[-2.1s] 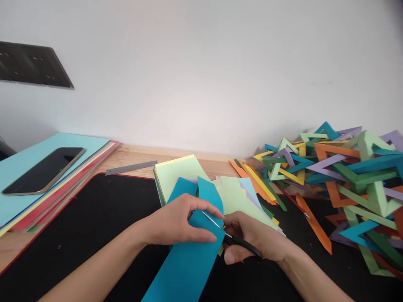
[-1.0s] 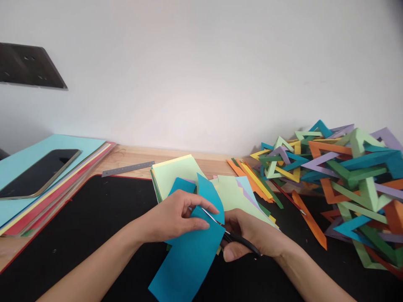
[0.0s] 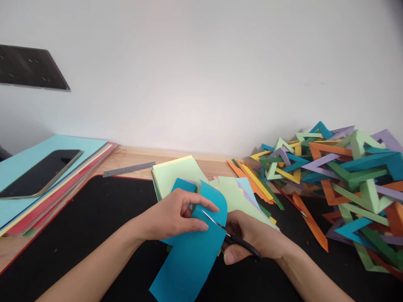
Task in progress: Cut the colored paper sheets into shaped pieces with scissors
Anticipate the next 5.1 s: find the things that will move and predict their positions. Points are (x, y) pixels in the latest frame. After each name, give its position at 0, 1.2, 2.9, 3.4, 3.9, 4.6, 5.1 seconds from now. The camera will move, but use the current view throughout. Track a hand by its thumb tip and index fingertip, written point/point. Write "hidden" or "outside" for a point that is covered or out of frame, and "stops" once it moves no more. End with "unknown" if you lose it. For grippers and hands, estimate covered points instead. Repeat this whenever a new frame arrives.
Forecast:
black-handled scissors: (228, 236) (228, 238) hidden (228, 239) (228, 240) (238, 224) (251, 211)
blue paper strip: (194, 243) (194, 245) (195, 248) (195, 248) (196, 249) (196, 249) (211, 258)
left hand: (215, 230)/(218, 216) (212, 239)/(219, 218) (213, 245)/(220, 220) (214, 246)/(219, 219) (215, 248)/(221, 222) (211, 224)/(214, 202) (212, 207)/(213, 199)

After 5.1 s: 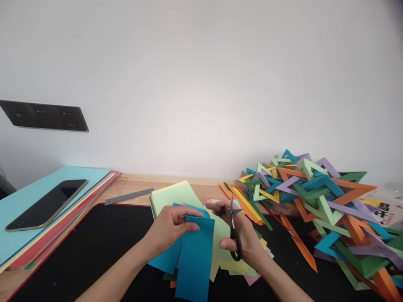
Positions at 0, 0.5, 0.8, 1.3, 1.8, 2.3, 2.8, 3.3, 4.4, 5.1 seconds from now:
black-handled scissors: (234, 228) (235, 225) (245, 213) (235, 216) (229, 214) (229, 219) (244, 210) (246, 208) (220, 242) (221, 255)
blue paper strip: (196, 252) (213, 241) (233, 224) (233, 238) (224, 220) stops
blue paper strip: (166, 255) (166, 255) (166, 255) (166, 255) (180, 237) (199, 213) (218, 217) (222, 212) (182, 225) (183, 236)
left hand: (204, 226)/(205, 220) (204, 218)/(208, 214) (191, 218)/(181, 194) (179, 225)/(180, 199) (179, 225)/(182, 194) (194, 221)/(187, 184) (204, 219)/(196, 194) (209, 231)/(206, 217) (197, 212)/(196, 211) (200, 218)/(202, 222)
right hand: (220, 242)/(218, 208) (219, 221)/(225, 215) (232, 205)/(233, 206) (230, 212)/(231, 206) (223, 215)/(224, 211) (214, 218)/(214, 211) (227, 205)/(231, 206) (232, 200)/(232, 209) (216, 262)/(205, 250) (216, 282)/(207, 267)

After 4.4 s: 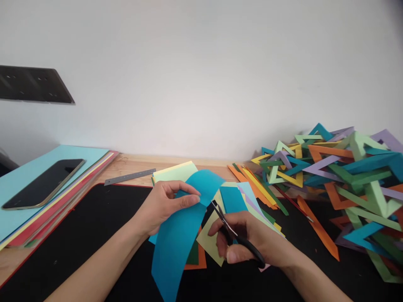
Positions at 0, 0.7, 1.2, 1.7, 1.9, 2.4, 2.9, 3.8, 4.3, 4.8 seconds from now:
black-handled scissors: (230, 232) (231, 246) (234, 248) (233, 247) (232, 247) (234, 248) (233, 246) (231, 245) stops
blue paper strip: hidden (186, 228) (188, 233) (186, 236) (185, 236) (183, 238) (180, 239) (178, 239) (177, 240) (176, 246)
left hand: (202, 197)/(201, 195) (205, 204)/(208, 207) (209, 211)/(211, 214) (208, 211)/(211, 215) (208, 213)/(212, 215) (208, 212)/(211, 214) (209, 211)/(211, 215) (209, 212)/(211, 216) (209, 205)/(211, 215) (214, 239)/(212, 217)
right hand: (226, 258)/(212, 239) (225, 280)/(213, 257) (231, 292)/(214, 259) (227, 282)/(214, 258) (231, 289)/(215, 259) (237, 299)/(215, 259) (229, 288)/(215, 258) (225, 276)/(218, 260) (222, 273)/(218, 259) (224, 276)/(218, 260)

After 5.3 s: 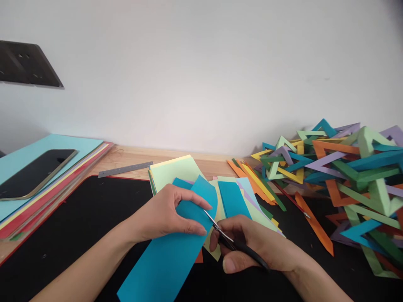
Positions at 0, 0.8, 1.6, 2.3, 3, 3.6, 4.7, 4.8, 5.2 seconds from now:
blue paper strip: (174, 244) (174, 243) (173, 243) (173, 244) (179, 249) (179, 248) (179, 247) (181, 244) (185, 245)
left hand: (214, 236)/(212, 212) (213, 234)/(211, 210) (213, 235)/(211, 212) (213, 235)/(212, 212) (216, 244)/(216, 220) (214, 242)/(215, 220) (217, 238)/(215, 218) (215, 229)/(214, 212) (215, 230)/(214, 209)
right hand: (223, 272)/(217, 256) (220, 268)/(216, 255) (221, 265)/(217, 257) (219, 267)/(215, 255) (220, 271)/(227, 257) (218, 265)/(216, 257) (220, 272)/(217, 259) (219, 266)/(216, 257) (223, 277)/(223, 260)

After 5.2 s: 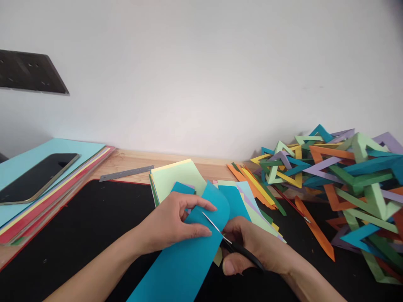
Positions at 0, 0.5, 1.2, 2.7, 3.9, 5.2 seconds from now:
black-handled scissors: (229, 243) (229, 243) (229, 243) (229, 242) (242, 225) (236, 210)
blue paper strip: (186, 249) (189, 250) (189, 251) (191, 252) (211, 230) (246, 222)
blue paper strip: (183, 189) (183, 189) (183, 189) (183, 189) (183, 189) (178, 201)
left hand: (216, 234)/(215, 214) (217, 238)/(218, 216) (218, 239)/(217, 217) (218, 242)/(220, 220) (201, 187)/(205, 193) (175, 203)/(179, 179)
right hand: (224, 281)/(225, 264) (227, 283)/(230, 265) (225, 278)/(227, 264) (222, 275)/(233, 268) (214, 229)/(217, 214) (227, 198)/(216, 198)

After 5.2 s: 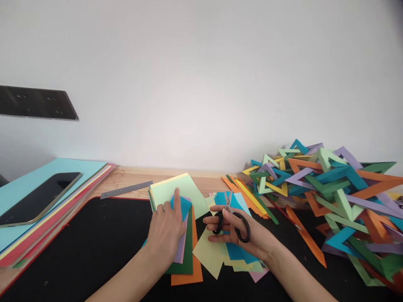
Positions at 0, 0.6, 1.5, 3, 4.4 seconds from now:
black-handled scissors: (230, 220) (233, 216) (230, 226) (229, 258) (227, 255)
blue paper strip: (178, 215) (200, 210) (188, 246) (179, 257) (177, 258)
left hand: (175, 217)/(178, 194) (196, 220)/(196, 183) (195, 198)/(196, 195) (203, 239)/(212, 232) (201, 240)/(210, 229)
right hand: (222, 209)/(212, 210) (224, 206)/(216, 200) (219, 232)/(210, 217) (228, 288)/(208, 267) (225, 283)/(212, 270)

